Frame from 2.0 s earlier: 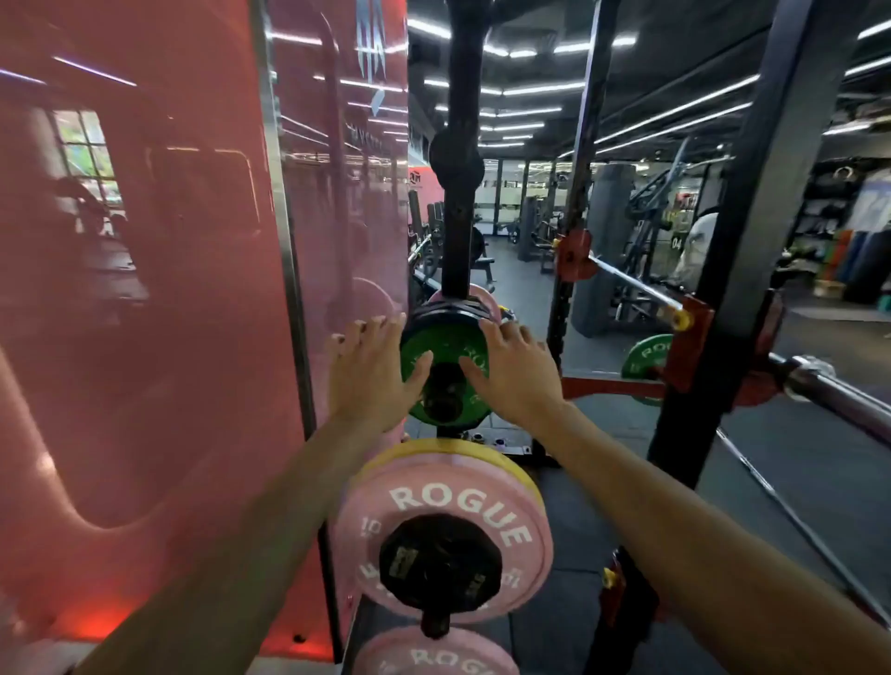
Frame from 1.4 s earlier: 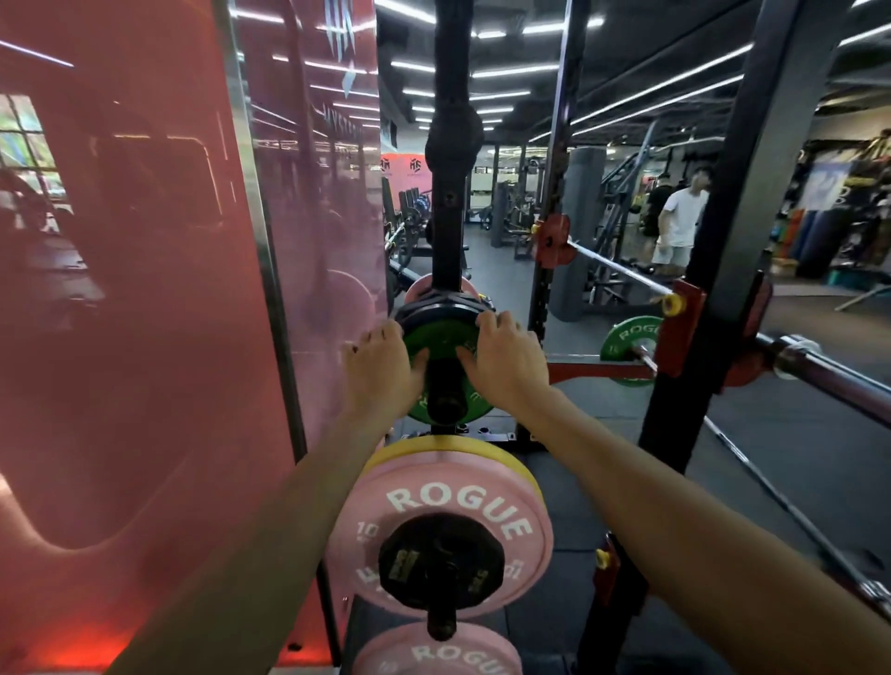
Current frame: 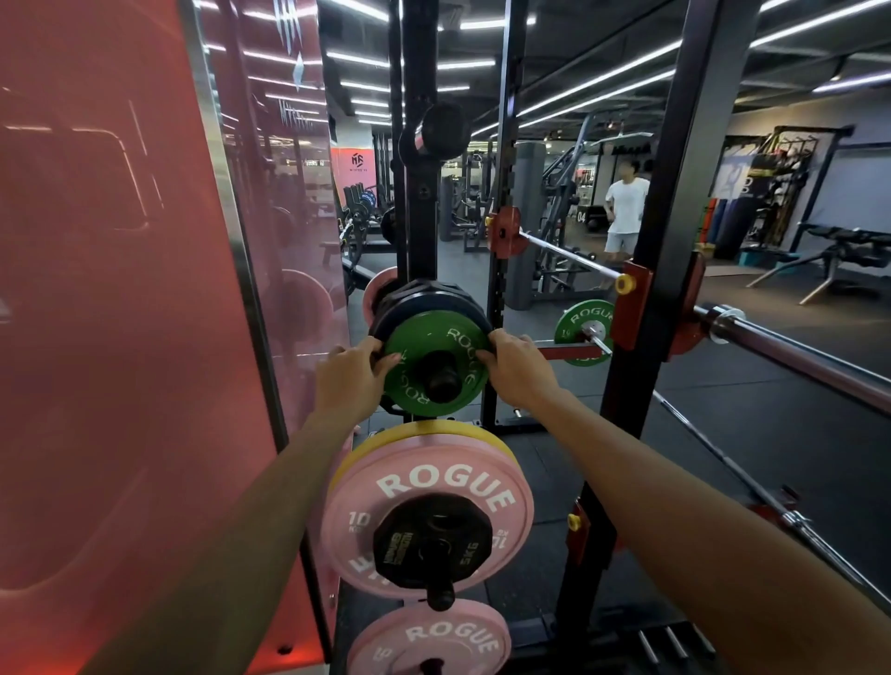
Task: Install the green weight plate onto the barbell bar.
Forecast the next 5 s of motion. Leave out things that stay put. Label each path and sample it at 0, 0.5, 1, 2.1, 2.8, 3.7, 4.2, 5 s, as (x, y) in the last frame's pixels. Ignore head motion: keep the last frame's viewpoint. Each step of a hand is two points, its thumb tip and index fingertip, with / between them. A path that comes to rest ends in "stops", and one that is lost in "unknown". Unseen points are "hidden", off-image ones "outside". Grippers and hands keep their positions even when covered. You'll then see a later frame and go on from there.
small green Rogue weight plate: (436, 363) (452, 407) (689, 460) outside outside (724, 333) stops
left hand: (395, 353)/(382, 356) (399, 398)/(382, 405) (637, 444)/(596, 436) outside outside (715, 327)/(693, 332) (727, 332)/(688, 332) outside
right hand: (481, 350)/(489, 348) (497, 390)/(510, 381) (774, 461)/(790, 444) outside outside (762, 322)/(763, 315) (776, 334)/(780, 325) outside

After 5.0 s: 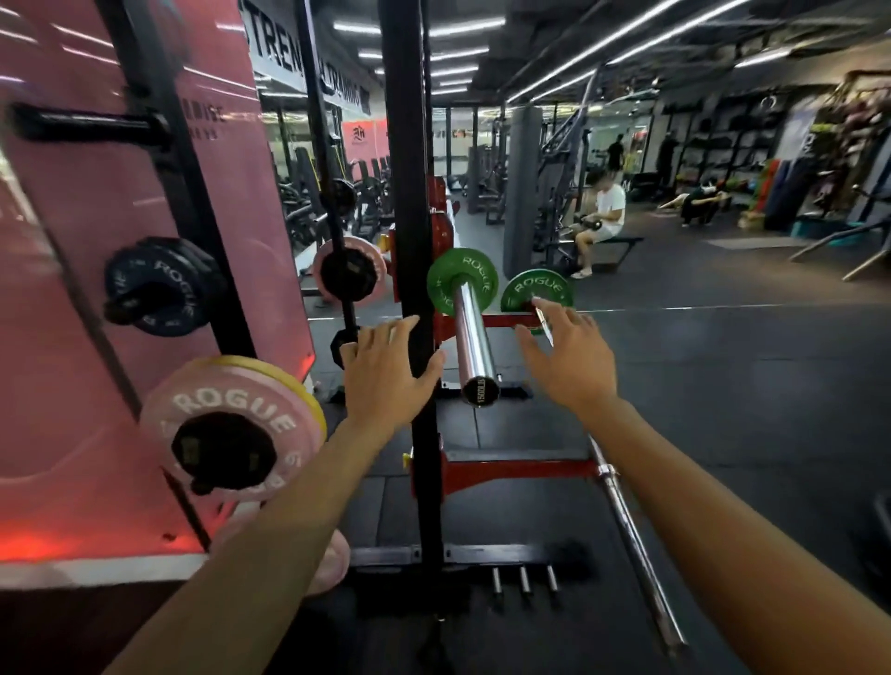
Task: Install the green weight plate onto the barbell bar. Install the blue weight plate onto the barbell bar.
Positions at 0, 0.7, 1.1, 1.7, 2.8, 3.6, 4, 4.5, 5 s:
blue Rogue weight plate: (153, 290) (153, 290) (153, 290) (153, 290) (140, 299) (137, 362) (233, 439) (426, 417) (481, 392)
left hand: (437, 350)/(412, 321) outside outside (62, 344)/(49, 336) (98, 296)/(97, 294) (89, 338)/(95, 335) (182, 388)/(199, 386) (382, 363)/(385, 361) (431, 344)/(431, 345)
right hand: (522, 327)/(538, 300) outside/(46, 408) (2, 422)/(47, 385) (144, 308)/(169, 291) (161, 289)/(185, 287) (161, 360)/(180, 358) (259, 456)/(293, 459) (467, 433)/(494, 437) (534, 409)/(551, 410)

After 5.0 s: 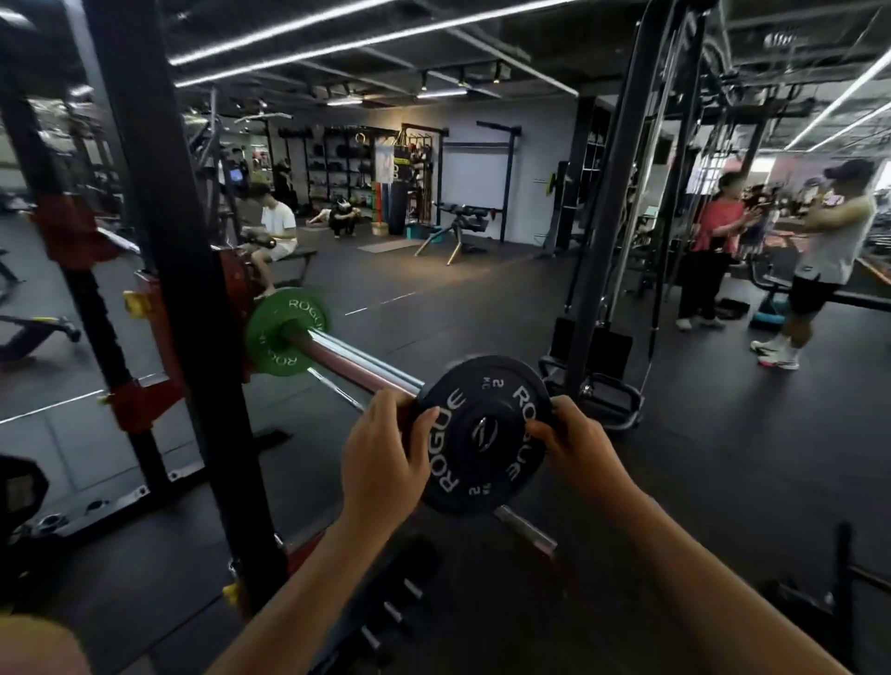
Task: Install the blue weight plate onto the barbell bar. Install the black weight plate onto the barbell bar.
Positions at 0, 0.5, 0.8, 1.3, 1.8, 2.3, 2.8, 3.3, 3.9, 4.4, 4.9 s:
blue Rogue weight plate: (480, 433) (476, 431) (451, 416) (383, 381) (324, 350) (294, 334) stops
left hand: (430, 406)/(413, 410) (441, 437)/(419, 425) (422, 428)/(389, 428) (358, 387)/(328, 392) (291, 350)/(264, 355) (257, 329)/(223, 330) (305, 344)/(266, 334) (408, 406)/(354, 395) unknown
right hand: (528, 424)/(537, 417) (515, 413)/(517, 399) (487, 396)/(488, 381) (419, 362)/(421, 352) (360, 332)/(365, 324) (324, 317)/(339, 308) (381, 313)/(385, 294) (443, 372)/(429, 345) outside unknown

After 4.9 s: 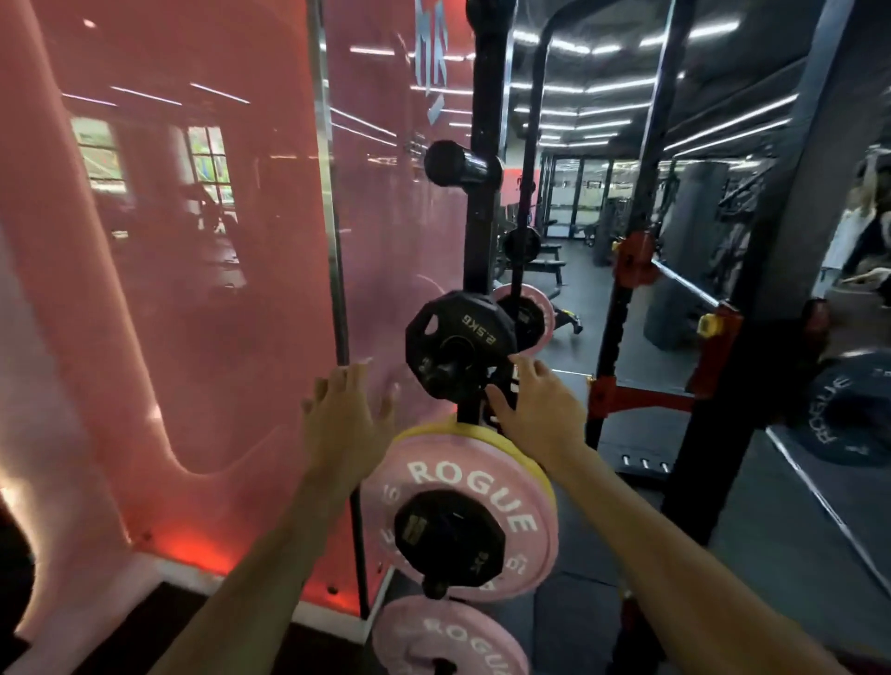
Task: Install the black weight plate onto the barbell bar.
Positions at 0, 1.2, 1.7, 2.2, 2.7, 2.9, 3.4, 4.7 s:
black 2.5 kg weight plate: (459, 348) (460, 356) (443, 392) (603, 541) outside outside outside outside
left hand: (391, 390)/(369, 365) (416, 345)/(411, 331) (394, 374)/(381, 370) (519, 484)/(515, 445) outside outside outside outside
right hand: (491, 385)/(511, 361) (494, 365)/(510, 338) (487, 390)/(501, 366) (714, 594)/(759, 543) outside outside outside outside

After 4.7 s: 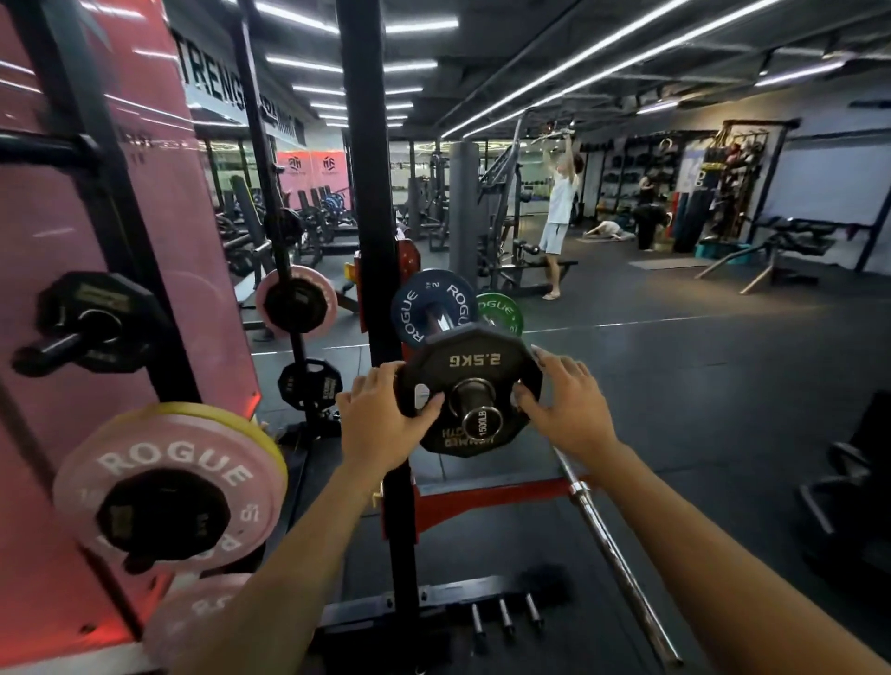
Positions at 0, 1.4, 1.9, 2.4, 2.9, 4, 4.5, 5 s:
black 2.5 kg weight plate: (469, 392) (438, 316) stops
black 2.5 kg weight plate: (100, 323) (100, 323) (100, 323) (100, 323) (100, 323) (100, 323) (111, 324) (125, 326)
left hand: (439, 392)/(404, 370) (419, 311)/(384, 299) (418, 335)/(383, 318) (412, 397)/(376, 371) (102, 474)/(75, 446) outside (19, 328)/(9, 313) (46, 321)/(46, 320)
right hand: (516, 386)/(536, 350) (459, 303)/(487, 296) (484, 323)/(505, 310) (520, 369)/(537, 346) (228, 422)/(258, 379) (85, 352)/(109, 325) (125, 332)/(151, 301) (140, 328)/(156, 317)

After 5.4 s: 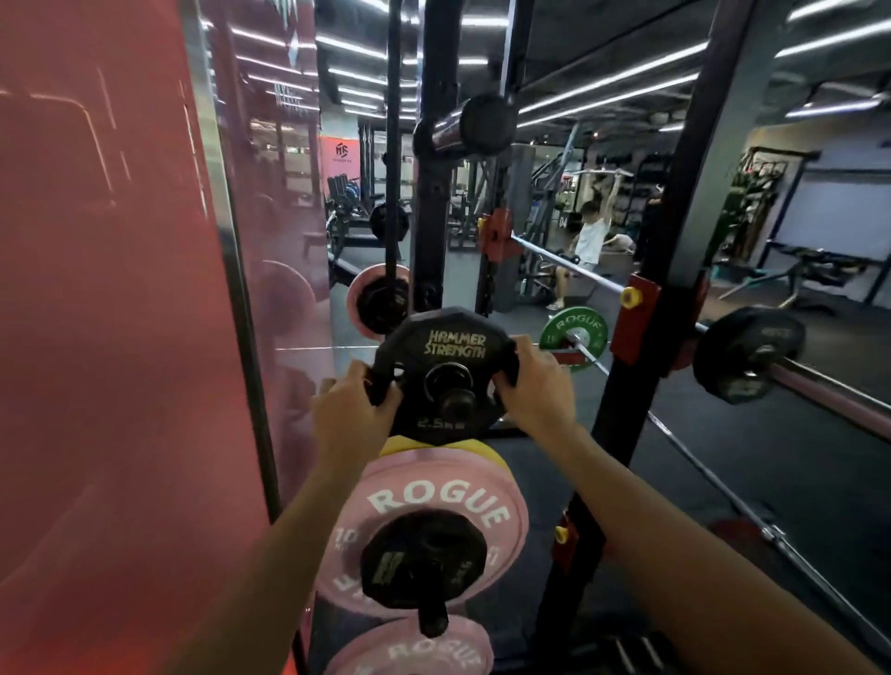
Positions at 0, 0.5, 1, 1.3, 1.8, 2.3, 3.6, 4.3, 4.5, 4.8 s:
black 2.5 kg weight plate: (445, 379) (525, 480) (842, 615) outside outside outside outside (843, 419) (805, 399) (757, 371)
left hand: (395, 382)/(373, 385) (470, 495)/(436, 500) (786, 601)/(722, 591) outside outside outside outside (880, 425)/(818, 407) (840, 395)/(786, 378) (784, 365)/(728, 345)
right hand: (499, 371)/(510, 351) (613, 480)/(626, 437) outside outside outside outside outside outside (889, 382)/(887, 367) (824, 355)/(829, 335)

